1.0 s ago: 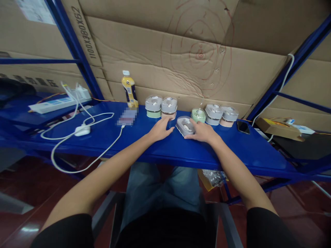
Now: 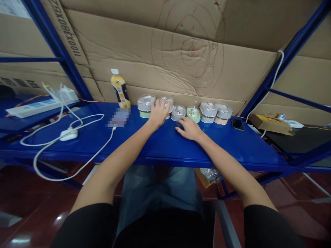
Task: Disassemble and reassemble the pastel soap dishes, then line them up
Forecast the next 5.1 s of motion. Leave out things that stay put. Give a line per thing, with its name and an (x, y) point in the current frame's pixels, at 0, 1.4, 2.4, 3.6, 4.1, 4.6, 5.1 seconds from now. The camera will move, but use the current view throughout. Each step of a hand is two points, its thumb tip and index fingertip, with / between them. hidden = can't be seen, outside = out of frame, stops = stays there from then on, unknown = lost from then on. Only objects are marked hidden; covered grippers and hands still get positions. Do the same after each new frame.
gray soap dish: (165, 104) (176, 131) (175, 129) (193, 105) (193, 106) stops
pink soap dish: (168, 116) (168, 116) (168, 116) (162, 111) (161, 120) (171, 129) (176, 132)
left hand: (166, 112)/(171, 101) (173, 137)/(176, 132) (173, 141)/(173, 117) (169, 124)/(169, 111) (170, 128)/(165, 115) (173, 141)/(174, 119) (171, 140)/(176, 132)
right hand: (176, 127)/(176, 123) (187, 119)/(189, 114) (172, 136)/(174, 120) (185, 106)/(197, 100) (178, 102)/(192, 99) (169, 142)/(168, 120) (187, 122)/(189, 115)

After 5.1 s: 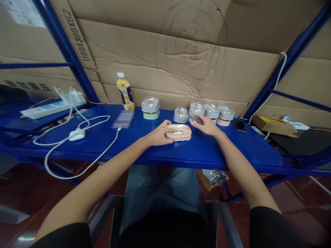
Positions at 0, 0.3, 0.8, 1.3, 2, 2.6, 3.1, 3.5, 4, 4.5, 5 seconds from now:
pink soap dish: (179, 132) (174, 125) (178, 131) (177, 131) (177, 131) (172, 129) (165, 119) (166, 112) stops
gray soap dish: (151, 105) (151, 105) (151, 105) (151, 105) (151, 105) (151, 105) (151, 105) (149, 104) (159, 100) (182, 132) (183, 131)
left hand: (174, 140)/(179, 133) (171, 131)/(171, 127) (176, 139)/(176, 127) (177, 143)/(175, 119) (175, 142)/(175, 119) (173, 141)/(169, 124) (172, 127)/(160, 117) (165, 107)/(161, 101) (163, 108)/(155, 95) (179, 142)/(181, 119) (179, 137)/(182, 132)
right hand: (189, 124)/(192, 117) (190, 124)/(194, 119) (184, 133)/(181, 117) (174, 142)/(169, 124) (174, 140)/(170, 122) (174, 137)/(174, 119) (179, 126)/(181, 124) (178, 127)/(180, 127) (182, 121)/(183, 119) (176, 140)/(175, 119) (193, 117)/(195, 113)

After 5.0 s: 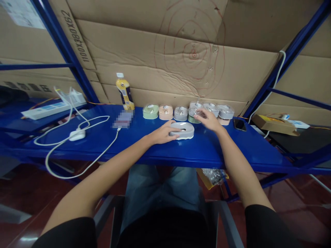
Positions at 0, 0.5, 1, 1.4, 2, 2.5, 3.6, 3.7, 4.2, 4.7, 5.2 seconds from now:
gray soap dish: (182, 130) (176, 124) (180, 128) (179, 129) (175, 102) (181, 107) stops
green soap dish: (151, 112) (151, 112) (151, 112) (151, 112) (151, 112) (151, 112) (180, 131) (183, 132) (182, 129) (177, 125) (179, 131)
left hand: (178, 137)/(182, 132) (173, 128)/(174, 120) (179, 138)/(179, 117) (179, 139)/(178, 118) (180, 109)/(169, 98) (176, 103)/(171, 100) (178, 143)/(180, 120) (179, 143)/(180, 120) (178, 136)/(180, 130) (176, 132)/(173, 118) (179, 142)/(177, 120)
right hand: (193, 116)/(194, 113) (189, 122)/(192, 114) (178, 137)/(175, 122) (177, 138)/(174, 124) (202, 103)/(196, 108) (202, 103)/(195, 109) (176, 142)/(173, 122) (180, 137)/(178, 121) (188, 122)/(192, 113) (189, 124)/(190, 113) (179, 140)/(175, 123)

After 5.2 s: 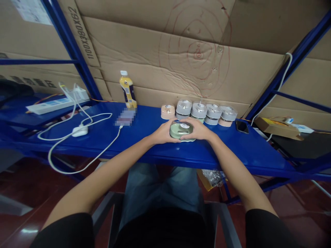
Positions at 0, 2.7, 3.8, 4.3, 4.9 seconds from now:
pink soap dish: (168, 112) hidden (150, 114) stops
green soap dish: (182, 131) hidden (150, 104) stops
gray soap dish: (229, 113) (210, 110) (183, 133) (178, 125) (165, 123)
pink soap dish: (226, 123) (208, 121) (209, 117) stops
right hand: (180, 140)/(177, 123) (205, 114)/(216, 106) (182, 138)/(181, 121) (201, 133)/(200, 122) (201, 137)/(200, 127)

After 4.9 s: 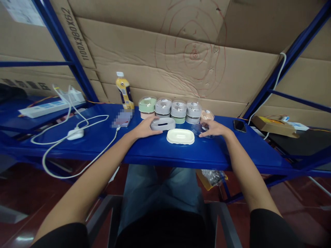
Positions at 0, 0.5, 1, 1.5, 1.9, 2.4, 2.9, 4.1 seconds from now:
gray soap dish: (163, 124) (183, 133) (180, 132) (181, 133) (212, 136) (220, 119) stops
pink soap dish: (207, 116) (207, 116) (207, 116) (207, 116) (207, 116) (207, 116) (206, 118) (179, 133)
left hand: (162, 132)/(160, 120) (181, 143)/(181, 122) (180, 144)/(180, 122) (177, 145)/(175, 123) (176, 139)/(174, 126) (176, 138)/(174, 129) (176, 138)/(174, 132) (178, 138)/(180, 134)
right hand: (199, 136)/(198, 127) (187, 136)/(183, 120) (179, 140)/(176, 123) (184, 145)/(178, 124) (212, 145)/(214, 127) (217, 126)/(227, 119) (208, 127)/(205, 116) (194, 130)/(196, 122)

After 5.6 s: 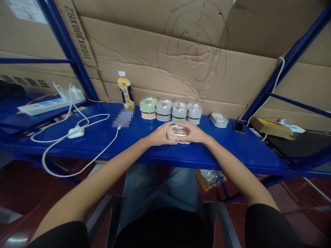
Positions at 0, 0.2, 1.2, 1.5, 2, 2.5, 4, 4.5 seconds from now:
gray soap dish: (194, 110) (194, 110) (194, 110) (193, 111) (184, 114) (176, 130) (179, 130) (178, 134)
pink soap dish: (178, 132) (179, 134) (201, 123) (209, 119) stops
left hand: (177, 144)/(177, 123) (176, 145)/(176, 123) (175, 137)/(174, 130) (175, 137)/(174, 131) (168, 117)/(172, 118) (175, 141)/(174, 120) (178, 142)/(175, 119) (176, 145)/(175, 123)
right hand: (176, 141)/(173, 125) (180, 144)/(177, 126) (195, 120)/(198, 107) (192, 118)/(192, 107) (190, 115)/(190, 105) (176, 140)/(174, 122) (180, 138)/(177, 121) (178, 144)/(174, 125)

